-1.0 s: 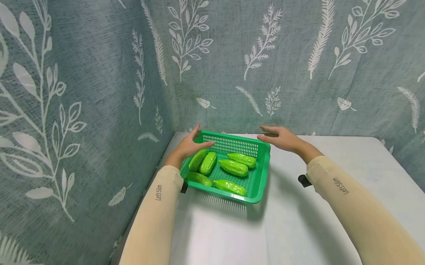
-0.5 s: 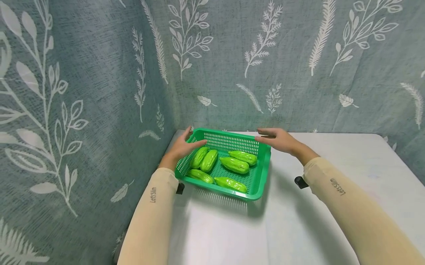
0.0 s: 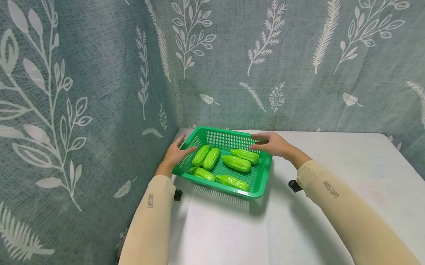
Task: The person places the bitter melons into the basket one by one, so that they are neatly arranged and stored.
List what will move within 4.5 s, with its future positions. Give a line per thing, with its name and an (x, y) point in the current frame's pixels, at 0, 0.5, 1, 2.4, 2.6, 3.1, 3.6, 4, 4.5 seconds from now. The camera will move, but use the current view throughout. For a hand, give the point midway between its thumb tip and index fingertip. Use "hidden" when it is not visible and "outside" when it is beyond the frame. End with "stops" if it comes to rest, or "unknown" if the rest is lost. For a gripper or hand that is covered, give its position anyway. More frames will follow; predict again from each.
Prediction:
green bitter melon: (237, 163) (237, 163) (237, 163) (232, 162) (232, 162) (233, 156) (238, 140) (251, 128) (263, 124)
left hand: (185, 140) (177, 146) stops
right hand: (244, 142) (238, 148) (230, 152) (229, 164) (229, 163) (230, 157) (235, 142) (247, 130) (260, 125)

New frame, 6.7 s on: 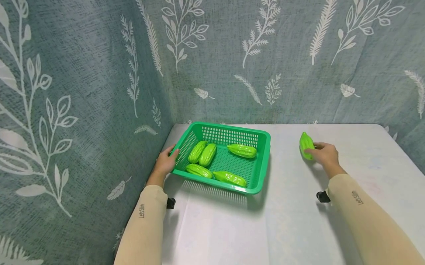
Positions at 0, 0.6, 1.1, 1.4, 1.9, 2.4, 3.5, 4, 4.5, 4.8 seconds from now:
green bitter melon: (242, 151) (242, 151) (242, 151) (242, 151) (242, 151) (242, 151) (242, 151) (238, 151) (237, 148) (236, 141)
right hand: (304, 146) (302, 148) (298, 137) (280, 124) (257, 120) (237, 131) (230, 148) (234, 151) (232, 148) (232, 141)

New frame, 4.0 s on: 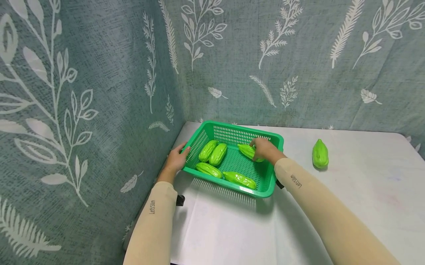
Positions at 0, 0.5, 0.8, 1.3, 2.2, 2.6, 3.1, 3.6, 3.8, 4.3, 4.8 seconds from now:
green bitter melon: (250, 152) (249, 150) (249, 142) (256, 126) (298, 117) (328, 126) (349, 146) (348, 154) (348, 155) (345, 155) (343, 155)
right hand: (245, 152) (244, 149) (244, 142) (251, 127) (294, 116) (324, 125) (345, 145) (344, 153) (344, 154) (344, 153) (345, 145)

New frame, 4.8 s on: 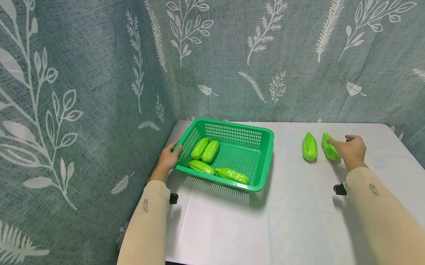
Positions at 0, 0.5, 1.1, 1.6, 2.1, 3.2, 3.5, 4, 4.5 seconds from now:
right hand: (332, 137) (315, 116) (274, 106) (243, 112) (230, 123) (205, 137) (205, 146) (204, 150) (207, 152)

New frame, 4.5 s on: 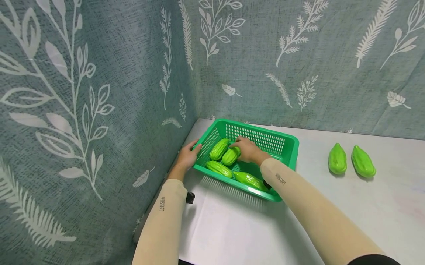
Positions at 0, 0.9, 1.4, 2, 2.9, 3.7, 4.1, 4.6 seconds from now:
green bitter melon: (231, 156) (232, 156) (234, 145) (240, 128) (287, 112) (358, 126) (390, 141) (401, 160)
right hand: (227, 154) (228, 155) (230, 146) (235, 130) (281, 113) (350, 123) (385, 139) (396, 160)

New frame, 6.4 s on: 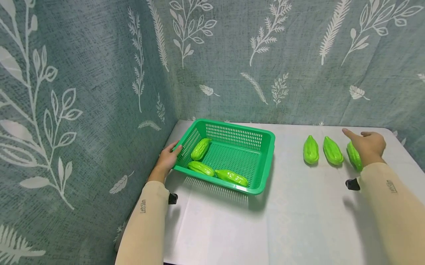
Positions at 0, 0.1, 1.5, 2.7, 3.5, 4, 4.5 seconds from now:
green bitter melon: (232, 177) (232, 177) (232, 177) (232, 177) (232, 161) (241, 128) (263, 115)
right hand: (349, 132) (345, 128) (231, 130) (223, 172) (224, 157) (234, 125) (258, 110)

